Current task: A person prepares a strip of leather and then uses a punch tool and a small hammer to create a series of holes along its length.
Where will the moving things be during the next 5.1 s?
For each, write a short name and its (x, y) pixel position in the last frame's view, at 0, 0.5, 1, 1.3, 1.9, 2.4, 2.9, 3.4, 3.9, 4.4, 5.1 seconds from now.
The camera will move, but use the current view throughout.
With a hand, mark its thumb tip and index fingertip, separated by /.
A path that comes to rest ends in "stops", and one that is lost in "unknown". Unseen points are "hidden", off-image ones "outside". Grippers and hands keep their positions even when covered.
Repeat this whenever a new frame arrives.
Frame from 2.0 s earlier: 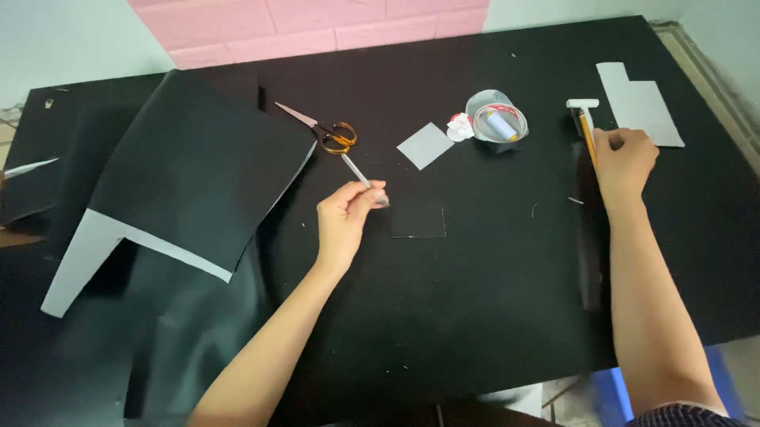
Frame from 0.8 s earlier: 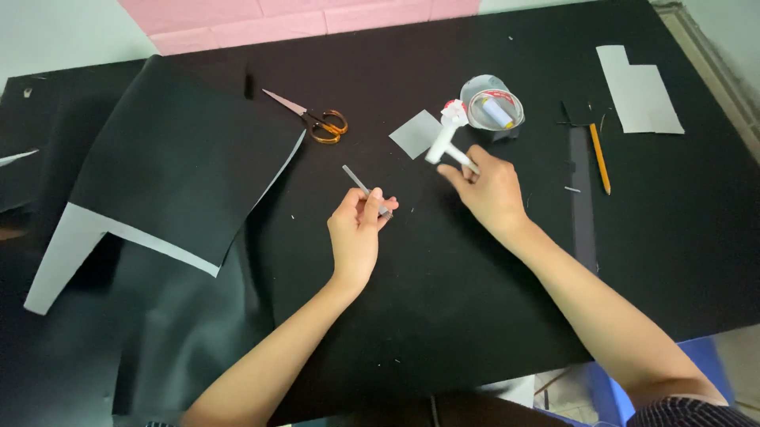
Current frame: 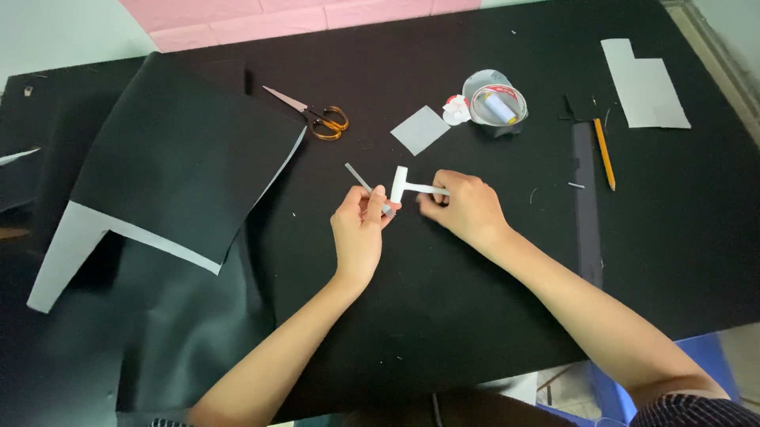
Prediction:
small white hammer: (416, 187) (420, 176) (407, 201) (433, 172) (409, 158) stops
metal pronged punch tool: (368, 189) (369, 188) (334, 172) (367, 179) (389, 190) (408, 197) stops
small black leather piece: (414, 208) (414, 206) (392, 200) (406, 209) (406, 209) (406, 209) (406, 209) (406, 209) (406, 209) hidden hidden
left hand: (383, 189)/(389, 198) (383, 188)/(389, 198) (347, 169)/(352, 173) (381, 183)/(380, 178) (402, 195)/(400, 194) (418, 203)/(418, 199) (414, 206)/(414, 201) stops
right hand: (420, 201)/(439, 203) (432, 188)/(441, 192) (427, 199)/(409, 191) (422, 193)/(426, 179) (410, 190)/(413, 169) stops

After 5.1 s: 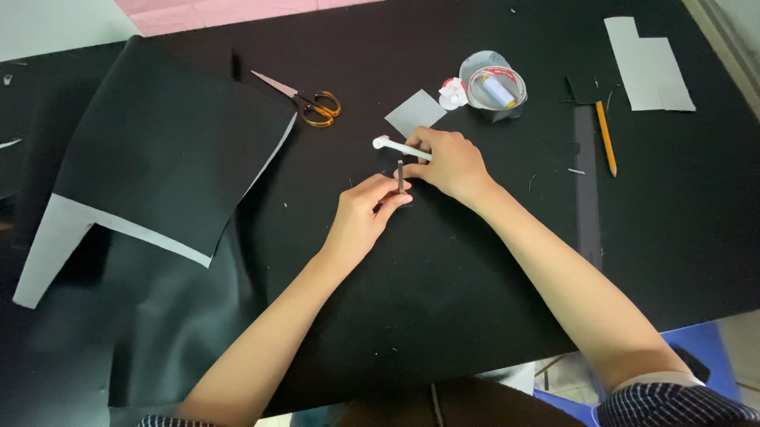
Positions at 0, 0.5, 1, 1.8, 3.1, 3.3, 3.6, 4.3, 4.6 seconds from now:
small white hammer: (400, 147) (401, 148) (448, 102) (407, 161) (405, 158) (404, 160) (478, 123) (407, 162) (473, 125)
metal pronged punch tool: (400, 181) (404, 182) (395, 175) (374, 176) (375, 172) (376, 173) (381, 161) (379, 175) (382, 164)
left hand: (407, 196)/(412, 189) (410, 197)/(412, 192) (399, 187)/(400, 185) (385, 171)/(385, 171) stops
right hand: (404, 174)/(409, 152) (408, 173)/(407, 153) (461, 134)/(444, 122) (434, 187)/(426, 187) (445, 186)/(446, 185) (442, 190)/(444, 195) (474, 169)/(475, 171) (443, 191)/(451, 198) (471, 173)/(468, 179)

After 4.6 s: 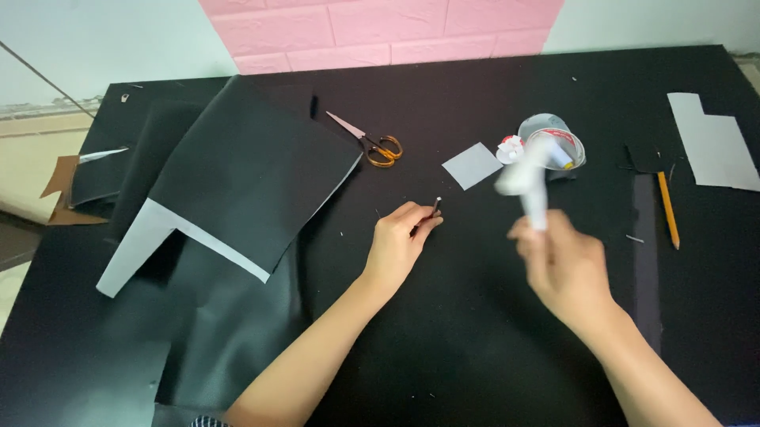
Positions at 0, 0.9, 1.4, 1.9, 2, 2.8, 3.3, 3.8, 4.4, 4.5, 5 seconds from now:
small white hammer: (532, 185) (464, 197) (458, 207) (453, 209) (454, 208) (492, 214) (469, 237) (453, 249) (468, 234) (484, 218) (500, 197)
metal pronged punch tool: (436, 209) (435, 209) (433, 214) (433, 213) (433, 213) (457, 231) hidden hidden (474, 227) (474, 231) (474, 234)
left hand: (439, 219)/(438, 217) (438, 219)/(438, 218) (436, 218)/(436, 218) (438, 217)/(433, 217) (437, 217)/(435, 215) (459, 238)/(461, 234) (449, 255)/(470, 237) (438, 242)/(444, 229) (456, 244)/(449, 236) stops
right hand: (526, 229)/(522, 234) (494, 232)/(501, 247) (487, 248)/(497, 258) (486, 243)/(498, 258) (486, 242)/(495, 256) (477, 246)/(487, 223) (474, 238)/(470, 247) (462, 237)/(463, 247) (463, 223)/(474, 248) (471, 219)/(475, 249) (486, 207)/(473, 233)

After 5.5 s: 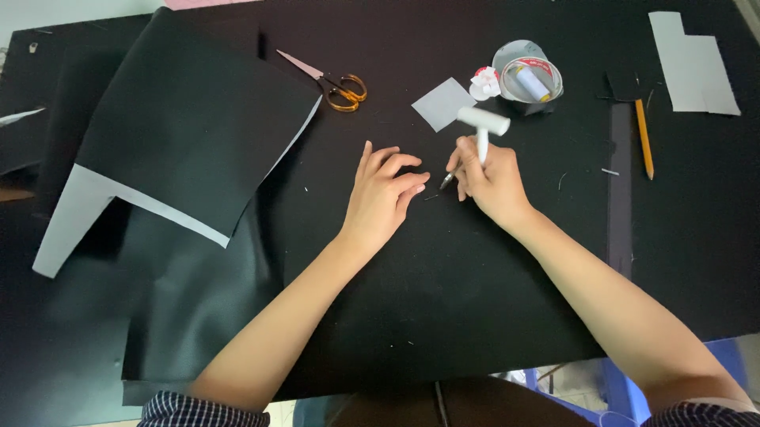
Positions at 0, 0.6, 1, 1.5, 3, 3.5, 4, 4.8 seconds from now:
small white hammer: (482, 132) (445, 169) (441, 175) (442, 175) (555, 92) (505, 101) (477, 94) (427, 135)
metal pronged punch tool: (452, 173) (443, 172) (443, 169) (443, 170) (427, 159) (423, 155) (405, 144) (401, 147)
left hand: (422, 186)/(428, 178) (427, 190)/(429, 179) (428, 191)/(428, 181) (429, 190)/(428, 180) (428, 179)/(430, 174) (426, 176)/(425, 170) (410, 164)/(405, 161) (405, 158)/(403, 155)
right hand: (465, 141)/(451, 171) (438, 163)/(451, 184) (443, 171)/(450, 187) (443, 169)/(452, 187) (527, 103)/(484, 129) (507, 136)/(487, 135) (491, 135)/(465, 124) (467, 171)/(454, 160)

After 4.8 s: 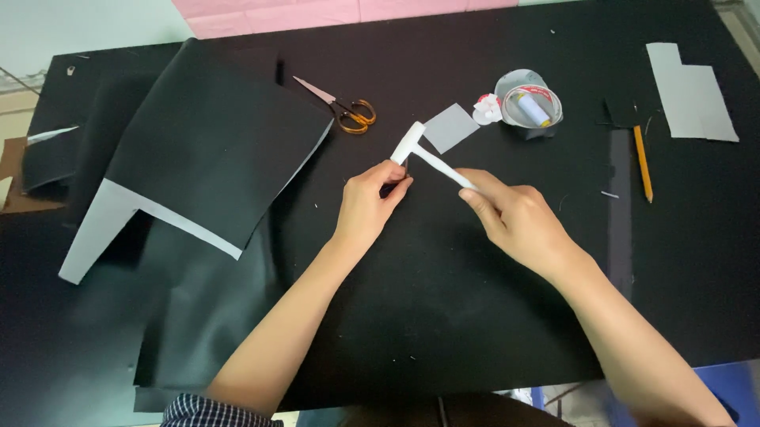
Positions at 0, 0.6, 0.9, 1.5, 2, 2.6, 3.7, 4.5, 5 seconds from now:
small white hammer: (430, 159) (429, 162) (439, 151) (431, 162) (500, 144) (435, 162) (453, 195) (426, 216) (484, 161)
metal pronged punch tool: (406, 168) (409, 171) (410, 168) (409, 169) (411, 168) (408, 172) hidden hidden (456, 205)
left hand: (410, 178)/(408, 176) (410, 179)/(407, 178) (412, 178)/(409, 178) (411, 178)/(408, 179) (411, 180)/(406, 178) (412, 179)/(407, 179) (445, 219)/(442, 216) (433, 219)/(434, 213) (434, 222)/(434, 218)
right hand: (468, 193)/(456, 182) (468, 194)/(468, 198) (472, 196)/(475, 201) (471, 198)/(473, 200) (505, 196)/(496, 199) (469, 202)/(479, 209) (437, 209)/(445, 209) (445, 214)/(446, 219) (472, 174)/(460, 193)

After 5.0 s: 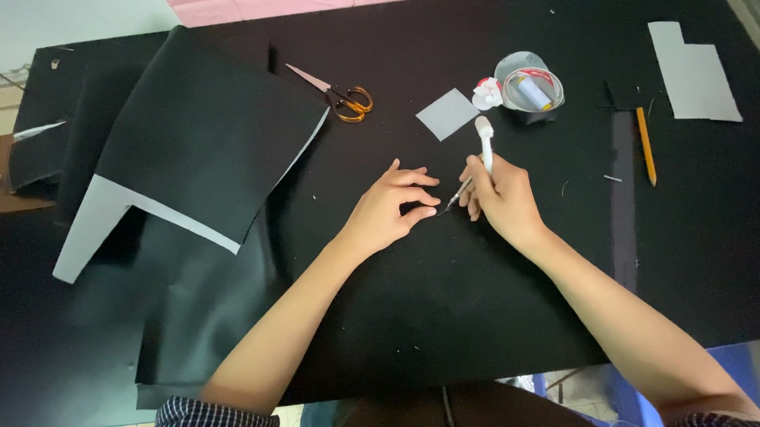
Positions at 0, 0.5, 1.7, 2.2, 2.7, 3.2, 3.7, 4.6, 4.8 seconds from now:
small white hammer: (487, 147) (500, 144) (460, 156) (446, 163) (443, 168) (438, 174) (436, 177) (476, 111) (438, 150)
metal pronged punch tool: (458, 193) (467, 184) (449, 195) (444, 199) (442, 198) (443, 193) (443, 192) (409, 160) (411, 167)
left hand: (436, 211)/(436, 207) (435, 209)/(438, 208) (435, 207)/(434, 204) (437, 209)/(436, 207) (435, 209)/(438, 206) (434, 209)/(439, 204) (444, 213)/(442, 200) (416, 173)/(415, 172) (415, 174)/(414, 170)
right hand: (474, 160)/(462, 181) (490, 148)/(473, 170) (448, 175)/(451, 184) (443, 180)/(446, 185) (440, 185)/(445, 187) (437, 191)/(444, 191) (437, 194)/(446, 192) (492, 155)/(473, 131) (468, 173)/(459, 164)

